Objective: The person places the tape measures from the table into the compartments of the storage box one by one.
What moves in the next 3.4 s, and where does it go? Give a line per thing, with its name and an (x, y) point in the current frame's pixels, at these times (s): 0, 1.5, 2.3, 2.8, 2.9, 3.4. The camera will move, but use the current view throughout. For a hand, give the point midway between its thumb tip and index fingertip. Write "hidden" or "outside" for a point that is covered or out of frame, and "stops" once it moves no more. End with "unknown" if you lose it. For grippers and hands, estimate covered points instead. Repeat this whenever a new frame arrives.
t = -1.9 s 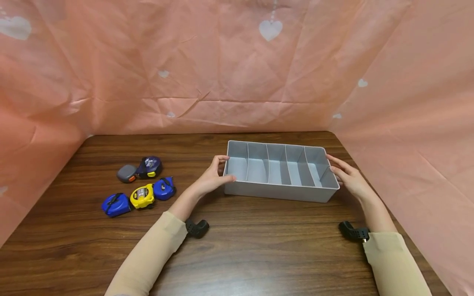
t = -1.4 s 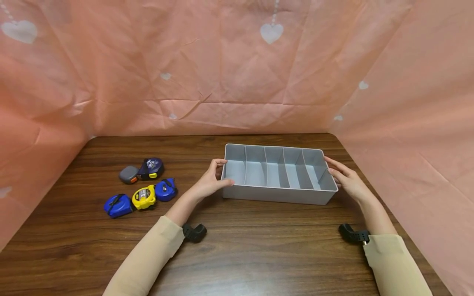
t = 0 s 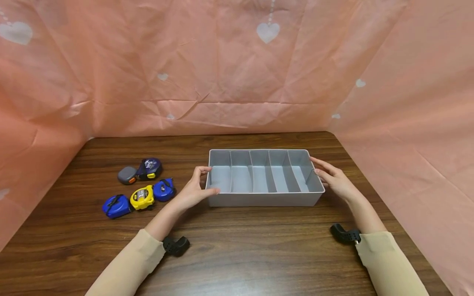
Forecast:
gray five-compartment storage box: (264, 178) (253, 185) stops
left hand: (219, 179) (207, 189) (204, 192) (204, 190) (204, 188) (198, 183)
right hand: (317, 164) (306, 168) stops

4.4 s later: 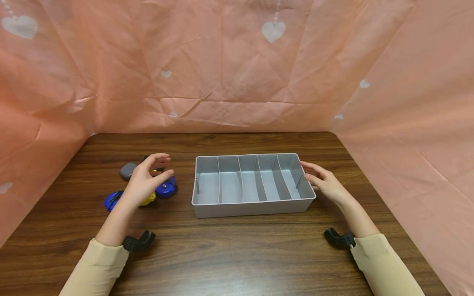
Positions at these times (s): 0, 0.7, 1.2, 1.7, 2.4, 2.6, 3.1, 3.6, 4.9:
left hand: (176, 163) (163, 157) (162, 157) (160, 157) (159, 162) (159, 162) (160, 163) (161, 163) (162, 157)

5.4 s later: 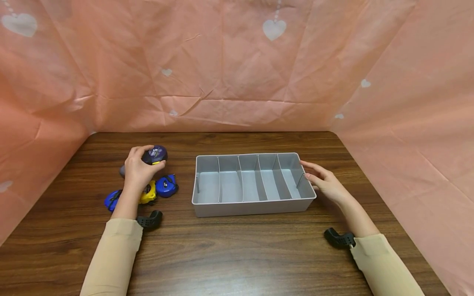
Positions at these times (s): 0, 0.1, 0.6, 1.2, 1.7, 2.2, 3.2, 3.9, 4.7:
dark navy tape measure with yellow button: (155, 155) (155, 154) (158, 153) (164, 151) (167, 150) (173, 150) (181, 156) (189, 165) (198, 174)
left hand: (164, 154) (165, 154) (168, 153) (174, 151) (176, 151) (182, 151) (190, 158) (198, 167) (207, 177)

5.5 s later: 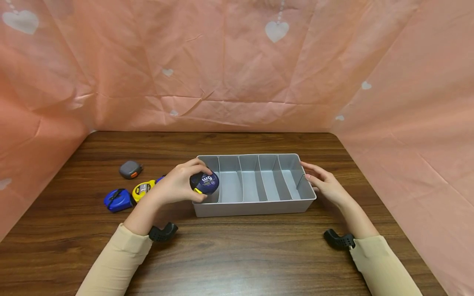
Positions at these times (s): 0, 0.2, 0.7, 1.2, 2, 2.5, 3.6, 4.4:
dark navy tape measure with yellow button: (204, 183) (205, 184) (206, 187) (206, 189) (208, 195) stops
left hand: (213, 186) (214, 189) (215, 190) (217, 193) (218, 199) (217, 198) (209, 185) (192, 168)

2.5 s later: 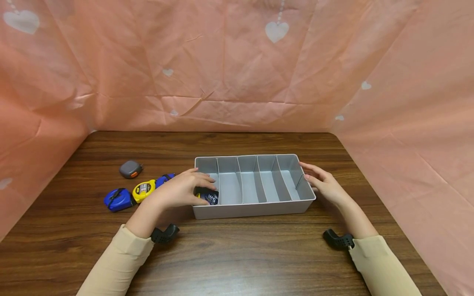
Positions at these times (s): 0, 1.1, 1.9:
left hand: (217, 198) (209, 185) (192, 168)

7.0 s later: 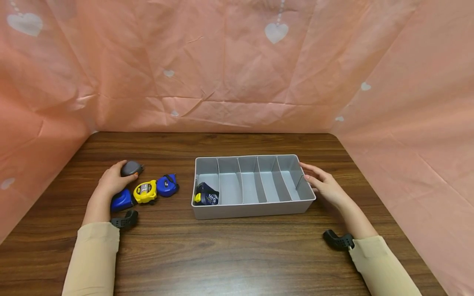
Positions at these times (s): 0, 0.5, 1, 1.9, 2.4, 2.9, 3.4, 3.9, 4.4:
small gray tape measure with orange button: (131, 169) (131, 169) (131, 168) (134, 161) (136, 158) (137, 157) (138, 154) (140, 153) (144, 151)
left hand: (136, 167) (136, 167) (135, 166) (139, 160) (141, 158) (143, 157) (144, 155) (146, 153) (149, 151)

